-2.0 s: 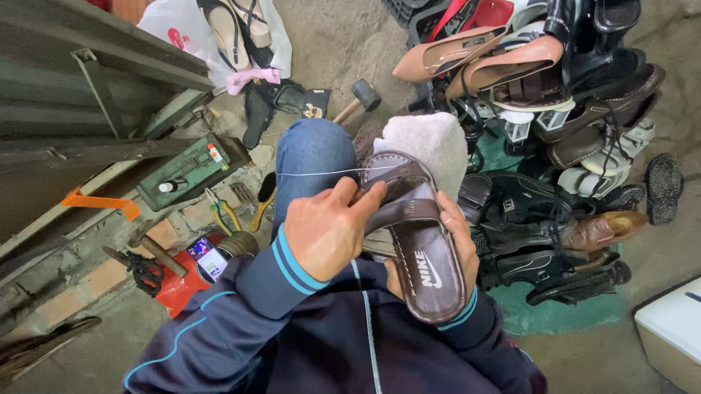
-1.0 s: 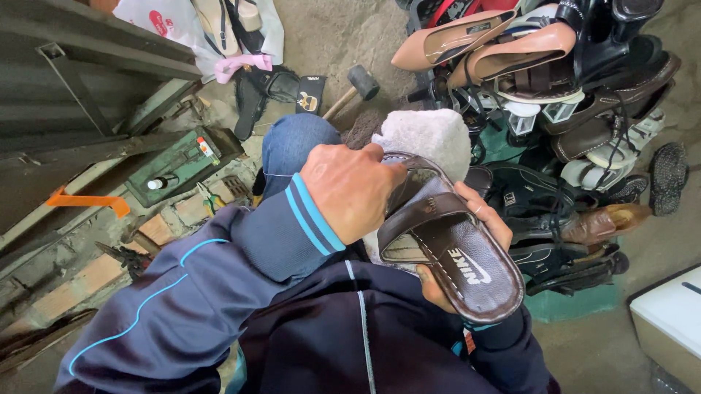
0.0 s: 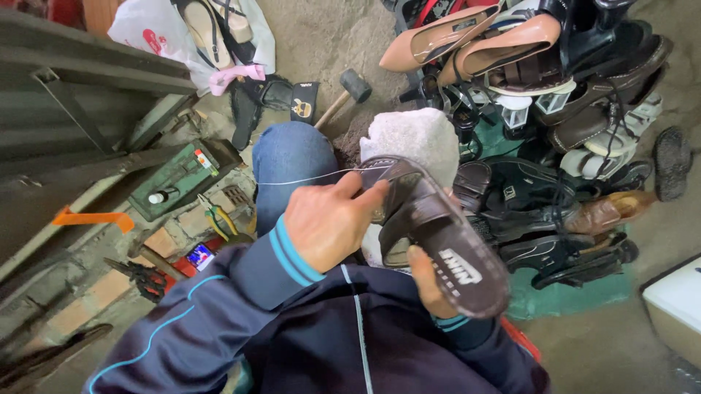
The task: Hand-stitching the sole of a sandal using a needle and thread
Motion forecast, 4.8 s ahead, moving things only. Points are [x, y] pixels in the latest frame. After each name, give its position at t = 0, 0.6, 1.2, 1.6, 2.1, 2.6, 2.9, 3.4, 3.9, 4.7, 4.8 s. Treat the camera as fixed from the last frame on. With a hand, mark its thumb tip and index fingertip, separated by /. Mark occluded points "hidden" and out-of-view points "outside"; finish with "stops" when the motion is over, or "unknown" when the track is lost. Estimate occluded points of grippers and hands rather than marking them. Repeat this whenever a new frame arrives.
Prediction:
brown Nike slide sandal: [433, 230] [388, 242] [395, 235] [394, 235] [355, 247] [351, 263] [352, 262] [354, 261] [364, 252] [338, 251] [338, 251]
stitching awl needle: hidden [342, 185] [355, 176] [361, 172] hidden hidden hidden [338, 201] [319, 211] [280, 240] [281, 237]
white thread: [312, 178] [397, 191] [406, 188] [407, 187] [375, 178] [378, 212] [370, 187] [383, 194] [364, 190] [317, 210] [318, 212]
left hand: [368, 206]/[384, 184] [331, 192]/[343, 180] [346, 186]/[356, 173] [354, 181]/[364, 167] [336, 190]/[348, 169] [340, 200]/[344, 186] [344, 201]/[345, 186] [346, 208]/[344, 186] [340, 212]/[310, 210] [298, 243]/[266, 251] [305, 236]/[281, 246]
right hand: [412, 248]/[453, 201] [379, 248]/[394, 200] [408, 236]/[392, 195] [405, 232]/[390, 194] [450, 187]/[464, 181] [395, 236]/[382, 237] [379, 198]/[368, 184] [396, 204]/[385, 170] [382, 197]/[370, 165] [386, 231]/[379, 218] [398, 230]/[386, 218]

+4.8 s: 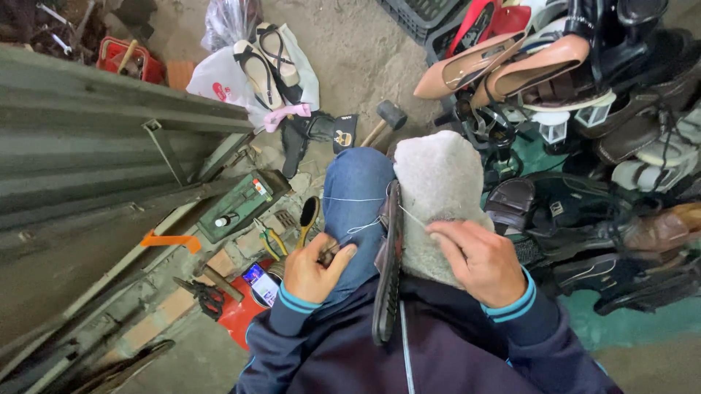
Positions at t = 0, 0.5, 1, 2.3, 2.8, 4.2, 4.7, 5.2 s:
brown Nike slide sandal: [389, 260] [389, 260] [406, 261] [427, 260] stops
stitching awl needle: [332, 251] [364, 231] [372, 250] [418, 199] [415, 197] [407, 243] [383, 254] [364, 262]
white thread: [365, 227] [349, 200] [392, 232] [339, 198] [338, 194] [423, 246] [361, 260] [383, 243]
left hand: [353, 249]/[332, 259] [373, 231]/[368, 215] [385, 255]/[392, 257] [414, 195]/[415, 198] [394, 211]/[401, 207] [410, 247]/[426, 228] [311, 250]/[334, 254] [383, 274]/[378, 230]
right hand: [440, 240]/[429, 229] [343, 375]/[349, 323] [401, 326]/[413, 323] [444, 253]/[438, 236] [442, 248]/[429, 220] [422, 283]/[409, 267] outside/[332, 386] [441, 278]/[467, 225]

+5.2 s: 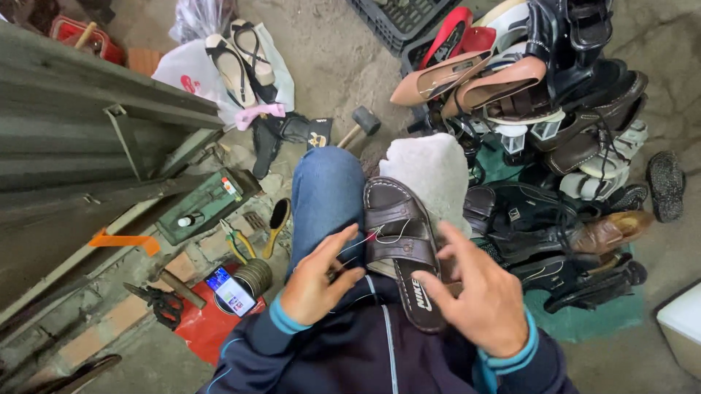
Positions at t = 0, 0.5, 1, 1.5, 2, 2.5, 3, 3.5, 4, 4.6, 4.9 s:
brown Nike slide sandal: [403, 250] [403, 255] [426, 242] [386, 257] [389, 254] [389, 254] [389, 254] [390, 243] [379, 247] [367, 242] [371, 241]
stitching awl needle: [342, 260] [300, 265] [242, 272] [163, 281] [287, 260] [364, 247] [382, 259] hidden hidden hidden hidden
white thread: [359, 243] [346, 260] [362, 227] [321, 242] [338, 227] [372, 221] [430, 226] [345, 227] stops
left hand: [361, 272]/[356, 228] [320, 269]/[325, 240] [332, 256]/[347, 245] [198, 269]/[224, 296] [266, 227]/[259, 227] [363, 241]/[367, 230] [361, 256]/[385, 222] [244, 237]/[249, 210] [209, 292]/[207, 298] [232, 272]/[203, 272] [228, 269]/[208, 273]
right hand: [419, 275]/[443, 223] [424, 277]/[422, 233] [456, 269]/[459, 222] [410, 221]/[404, 195] [513, 210]/[517, 216] [406, 224]/[412, 227] [488, 225]/[494, 252] [422, 275]/[425, 232] [387, 285]/[409, 250] [379, 285]/[401, 247] [380, 286]/[404, 246]

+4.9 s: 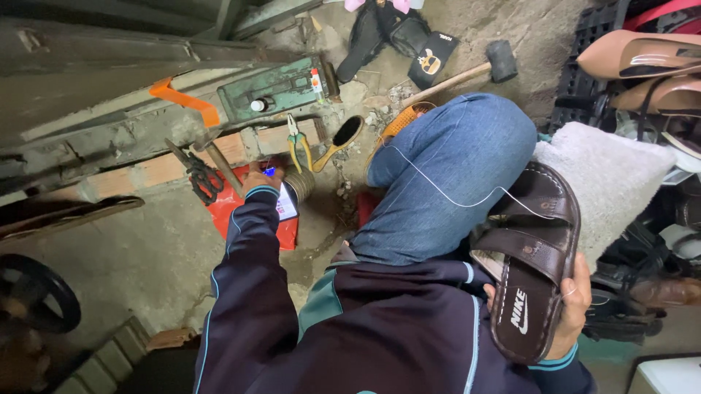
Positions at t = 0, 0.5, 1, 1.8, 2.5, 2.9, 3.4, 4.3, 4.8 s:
brown Nike slide sandal: [533, 260] [535, 262] [536, 258] [534, 258] [534, 257] [534, 256] [534, 256] [535, 256] [552, 269]
right hand: [488, 292]/[570, 282] [488, 293]/[571, 284] [489, 292]/[571, 282] [487, 293]/[571, 281] [489, 291]/[573, 279] [488, 291]/[574, 280] [489, 291]/[573, 278] [489, 291]/[574, 277] [497, 301]/[601, 279]

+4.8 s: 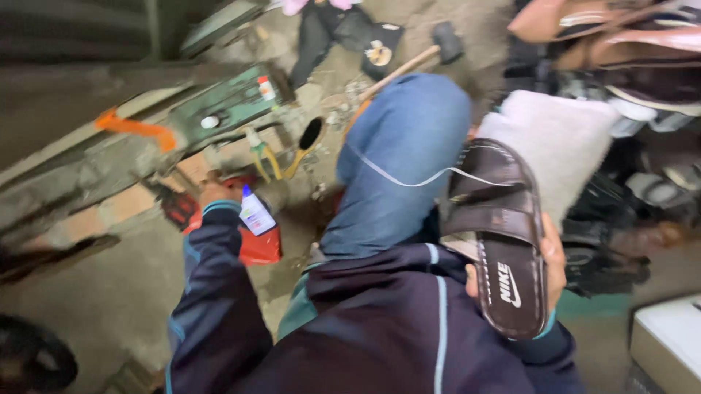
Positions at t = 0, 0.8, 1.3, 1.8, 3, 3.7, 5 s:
brown Nike slide sandal: [498, 235] [658, 296] [677, 292] [669, 283] [679, 273] [658, 242] [644, 226]
stitching awl needle: hidden [577, 219] [579, 212] [592, 208] [576, 201] [500, 165] [509, 156]
white thread: [421, 181] [421, 181] [421, 181] [421, 181] [421, 181] [477, 223] [512, 220]
left hand: [238, 181]/[220, 174] [512, 243]/[554, 222] [525, 227]/[562, 205] [535, 233]/[572, 209] [536, 223]/[572, 202] [470, 160]/[508, 158] [493, 158]/[515, 146]
right hand: [460, 276]/[547, 237] [555, 308]/[672, 282] [568, 305]/[678, 269] [567, 304]/[673, 262] [590, 289]/[657, 243] [532, 281]/[560, 212] [533, 251]/[546, 205]

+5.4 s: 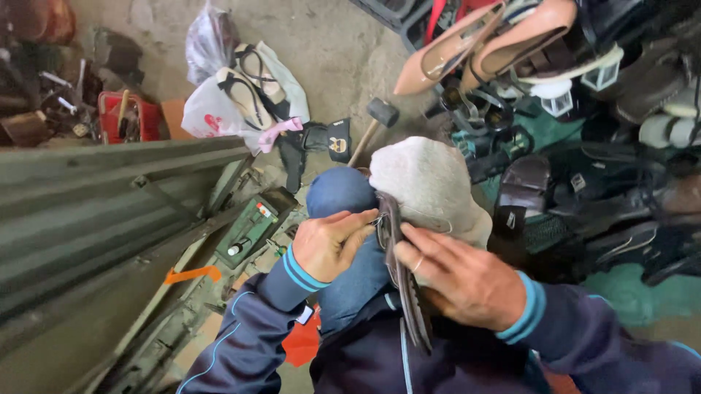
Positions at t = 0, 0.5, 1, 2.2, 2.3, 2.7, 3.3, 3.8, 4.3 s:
brown Nike slide sandal: [401, 271] [376, 282] [372, 278] [373, 289] [373, 289] [364, 292] [425, 259] [438, 249] [432, 255]
stitching awl needle: [372, 221] [365, 220] [365, 219] [341, 252] [343, 252] [342, 234] [395, 246] [409, 230] [351, 322]
white thread: [418, 260] [395, 217] [394, 211] [405, 242] [397, 270] [354, 229] [382, 230] [390, 219] [386, 272]
left hand: [370, 228]/[377, 212] [365, 221]/[364, 222] [372, 231]/[362, 220] [340, 250]/[332, 273] [339, 250]/[339, 271] [346, 235]/[345, 217] [382, 237]/[375, 257] [392, 233]/[396, 228] [368, 334]/[362, 331]
right hand: [423, 282]/[404, 245] [403, 222]/[401, 214] [402, 223]/[392, 209] [429, 287]/[414, 286] [427, 324]/[425, 323] [354, 372]/[369, 300] [467, 299]/[459, 252] [490, 289]/[480, 253] [473, 297]/[466, 263]

